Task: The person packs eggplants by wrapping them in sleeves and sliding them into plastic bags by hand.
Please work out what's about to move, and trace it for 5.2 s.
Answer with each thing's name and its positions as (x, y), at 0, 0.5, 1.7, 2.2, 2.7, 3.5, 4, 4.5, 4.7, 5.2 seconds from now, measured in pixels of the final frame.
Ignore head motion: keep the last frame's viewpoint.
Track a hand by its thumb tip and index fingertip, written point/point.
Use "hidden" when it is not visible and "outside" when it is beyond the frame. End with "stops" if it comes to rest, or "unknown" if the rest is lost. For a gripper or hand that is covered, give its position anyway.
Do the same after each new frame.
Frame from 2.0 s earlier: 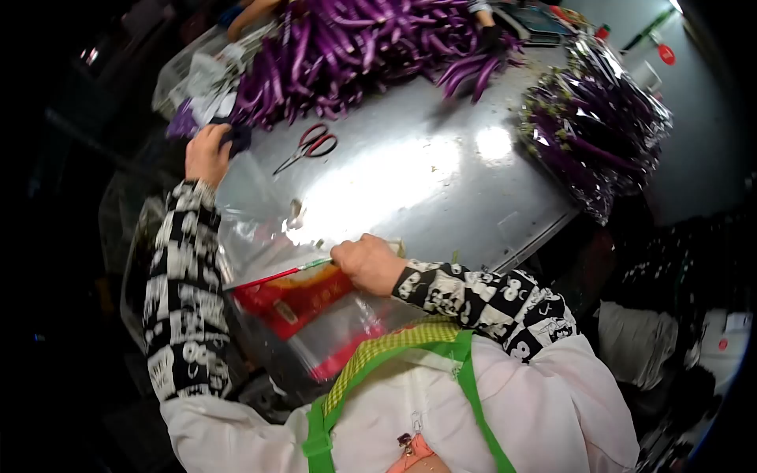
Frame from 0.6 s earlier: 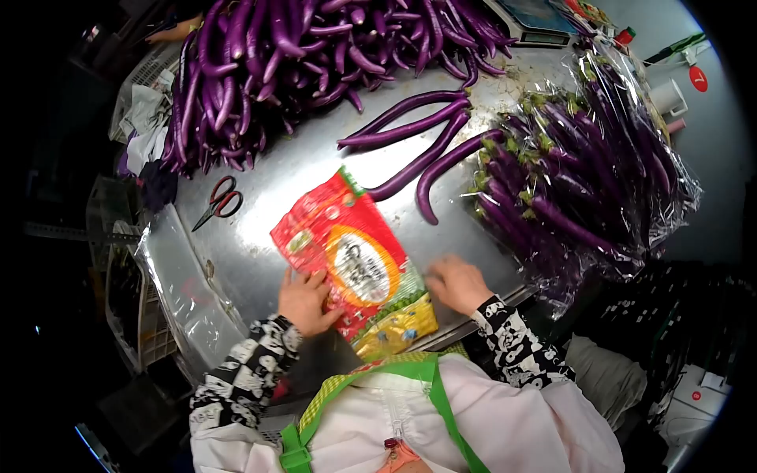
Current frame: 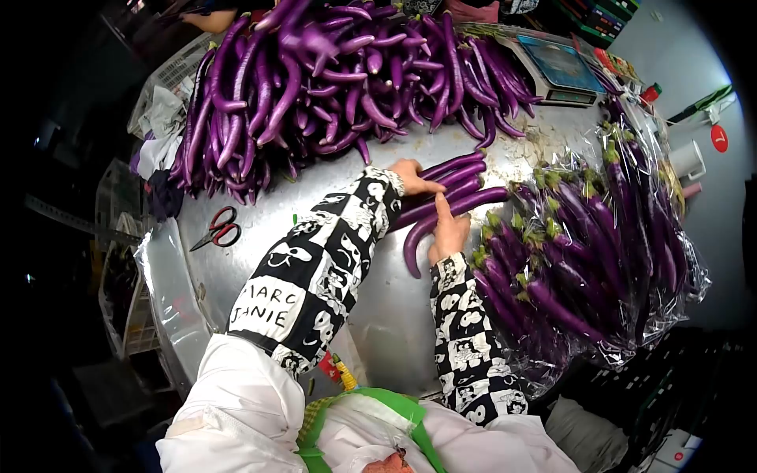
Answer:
red printed wrapping sleeve with white back: (335, 361) (335, 361) (317, 353) (297, 384) (298, 384) (299, 363) (269, 385) (281, 390) (283, 375) (278, 375)
bunch of long purple eggplants: (444, 195) (437, 242) (337, 415) (289, 414) (247, 429) (280, 418) (235, 440) (238, 438) (248, 421) (240, 417)
left hand: (441, 190)/(414, 170) (459, 246)/(454, 215) (319, 357)/(327, 344) (315, 381)/(318, 375) (289, 369)/(294, 359) (293, 355)/(303, 341) (281, 366)/(279, 366) (281, 353)/(278, 350) (288, 333)/(289, 310) (267, 334)/(256, 325)
right hand: (443, 194)/(453, 197) (464, 198)/(447, 188) (382, 366)/(395, 312) (366, 366)/(330, 330) (344, 398)/(333, 347) (330, 320)/(348, 287) (299, 372)/(278, 355) (297, 382)/(284, 355) (296, 361)/(283, 339) (308, 360)/(292, 323)

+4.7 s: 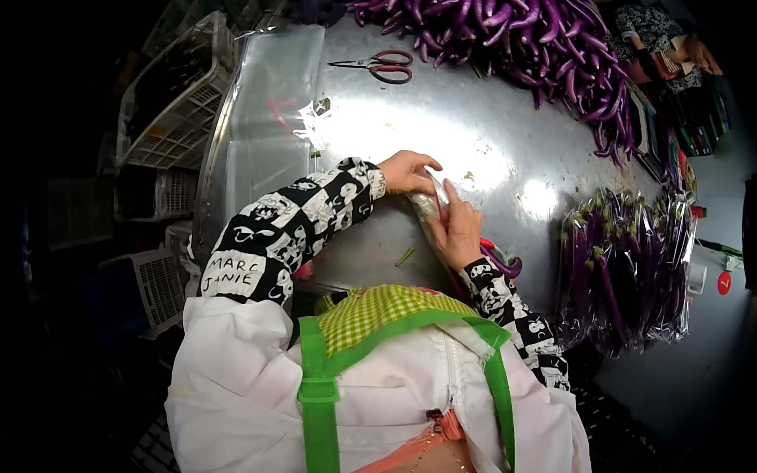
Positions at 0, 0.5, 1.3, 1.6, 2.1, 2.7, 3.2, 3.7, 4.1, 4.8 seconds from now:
red printed wrapping sleeve with white back: (442, 225) (438, 222) (506, 252) (507, 265) (507, 272) (508, 280) (504, 285) (490, 296) (464, 302) (465, 270)
bunch of long purple eggplants: (471, 248) (466, 241) hidden hidden hidden hidden hidden hidden hidden (470, 270)
clear plastic bag: hidden hidden (337, 164) (408, 165) (419, 182) (419, 186) (418, 179) (423, 176) (484, 195) (460, 201)
left hand: (432, 191)/(440, 172) (413, 180)/(409, 165) (383, 218)/(376, 214) (453, 241)/(451, 234) (434, 271)/(461, 229) (444, 243)/(449, 241) (439, 250)/(441, 245) (438, 244)/(435, 237) (452, 248)/(468, 205) (445, 263)/(473, 225)
right hand: (429, 221)/(435, 192) (425, 229)/(438, 183) (506, 228)/(492, 187) (512, 229)/(497, 205) (514, 226)/(496, 226) (510, 232)/(499, 218) (500, 241)/(491, 225) (482, 287)/(502, 244) (459, 322)/(477, 273) (453, 318)/(494, 282)

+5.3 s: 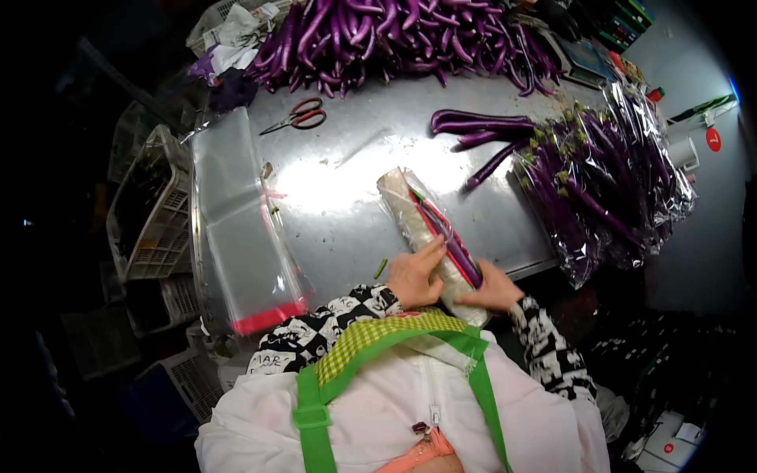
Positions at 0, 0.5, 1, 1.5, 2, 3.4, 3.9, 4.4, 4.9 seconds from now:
red printed wrapping sleeve with white back: (433, 246) (435, 234) (438, 212) (443, 93) outside (421, 199) stops
bunch of long purple eggplants: (450, 246) (444, 230) (442, 204) (454, 53) (396, 95) (357, 195) stops
clear plastic bag: (408, 207) (415, 198) (405, 180) (433, 101) (393, 96) (379, 225) stops
left hand: (434, 278)/(448, 248) (428, 223)/(423, 202) (459, 190)/(457, 190) outside/(400, 17) outside (390, 297)/(376, 267) (415, 323)/(411, 326) (408, 312)/(416, 322) (402, 321)/(411, 330)
right hand: (457, 288)/(470, 271) (464, 275)/(479, 263) (464, 217)/(471, 205) (489, 10)/outside unknown

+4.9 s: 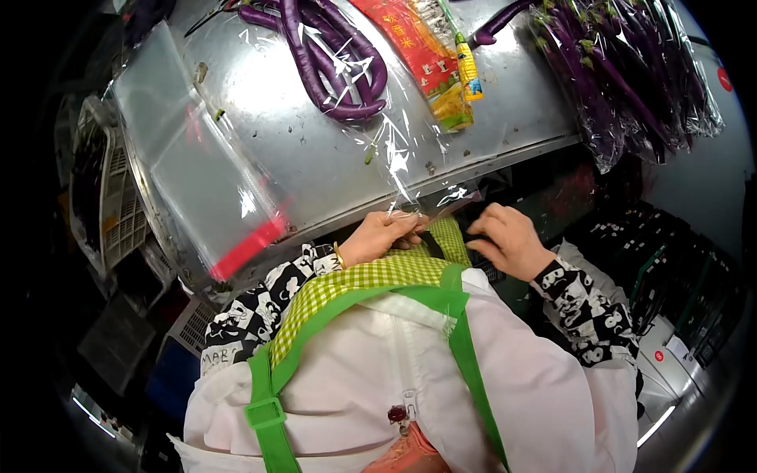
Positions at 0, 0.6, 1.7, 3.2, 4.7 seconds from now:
clear plastic bag: (361, 97) (359, 100) (358, 116) (324, 72) (315, 65)
left hand: (413, 217)/(424, 225) (408, 216)/(420, 229) (391, 266)/(393, 263) (337, 151)/(289, 116) (274, 65)/(274, 72)
right hand: (477, 243)/(482, 230) (429, 229)/(437, 220) (519, 240)/(530, 239) (370, 79)/(377, 68) (346, 22)/(358, 26)

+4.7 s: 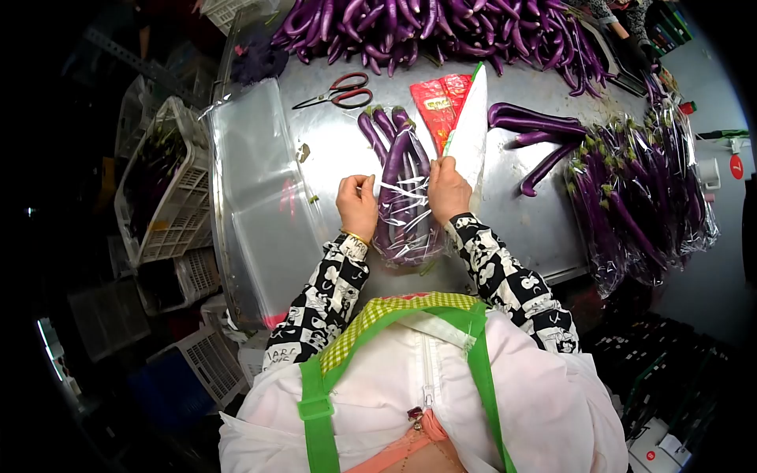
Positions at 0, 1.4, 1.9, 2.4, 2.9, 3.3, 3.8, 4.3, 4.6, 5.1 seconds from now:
red printed wrapping sleeve with white back: (457, 124) (441, 146) (434, 131) (434, 131) (439, 144) (401, 152) (414, 182) (440, 202) (438, 206) (439, 239)
bunch of long purple eggplants: (402, 183) (584, 216) (566, 237) stops
clear plastic bag: (402, 189) (585, 220) (566, 240) stops
bunch of long purple eggplants: (538, 136) (538, 136) (553, 129) (542, 132) (536, 175) (532, 219) (470, 208) (433, 208) (440, 216) (444, 245)
left hand: (373, 179)/(370, 184) (444, 155)/(438, 145) (542, 128)/(531, 99) (559, 142)/(540, 117) (450, 163)/(415, 154) (404, 203)/(401, 175) (453, 240)/(453, 229) (405, 189)/(403, 172) (404, 198)/(404, 182) (450, 264)/(447, 245)
right hand: (433, 162)/(440, 167) (584, 260)/(599, 240) (560, 148)/(572, 151) (547, 111)/(539, 112) (575, 187)/(513, 150) (566, 252)/(496, 204) (475, 200)/(458, 186) (419, 204)/(445, 193) (478, 199)/(493, 198) (462, 232)/(455, 220)

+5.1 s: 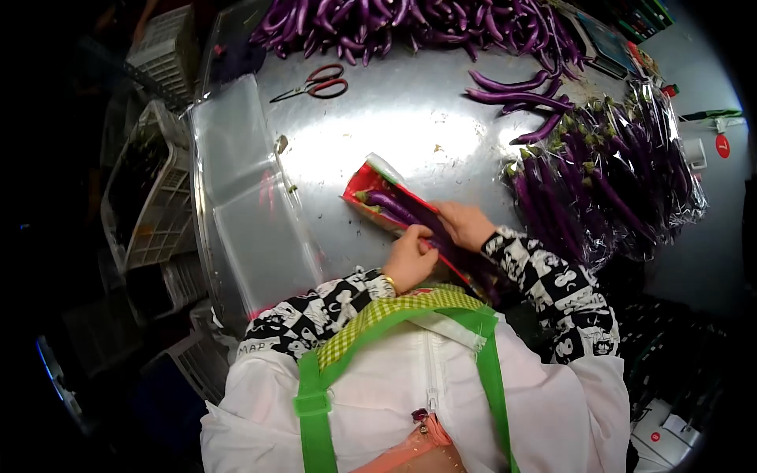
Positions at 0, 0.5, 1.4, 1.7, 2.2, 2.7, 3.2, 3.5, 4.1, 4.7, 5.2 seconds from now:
red printed wrapping sleeve with white back: (420, 225) (411, 223) (406, 260) (412, 256) (402, 252) (400, 247) (500, 206) (495, 216) (483, 213) (488, 183) (486, 185)
bunch of long purple eggplants: (423, 227) (421, 234) (455, 244) (453, 249) hidden hidden hidden hidden hidden hidden hidden
clear plastic bag: hidden hidden hidden hidden hidden (252, 216) (297, 171) (370, 156) (371, 169) (348, 167) (353, 161)
left hand: (430, 246)/(426, 227) (387, 214)/(374, 203) (376, 228)/(372, 227) (374, 224)/(370, 225) (352, 234)/(344, 229) (277, 276)/(270, 274) (350, 181)/(343, 183) (420, 187)/(415, 189) (406, 256)/(410, 218) (426, 226)/(420, 214) (428, 233)/(424, 226)
right hand: (441, 214)/(433, 202) (398, 196)/(394, 183) (396, 242)/(392, 237) (403, 239)/(386, 221) (403, 271)/(379, 237) (402, 271)/(380, 236) (479, 191)/(468, 153) (483, 177)/(461, 154) (474, 164)/(457, 179) (463, 190)/(454, 190) (471, 180)/(462, 172)

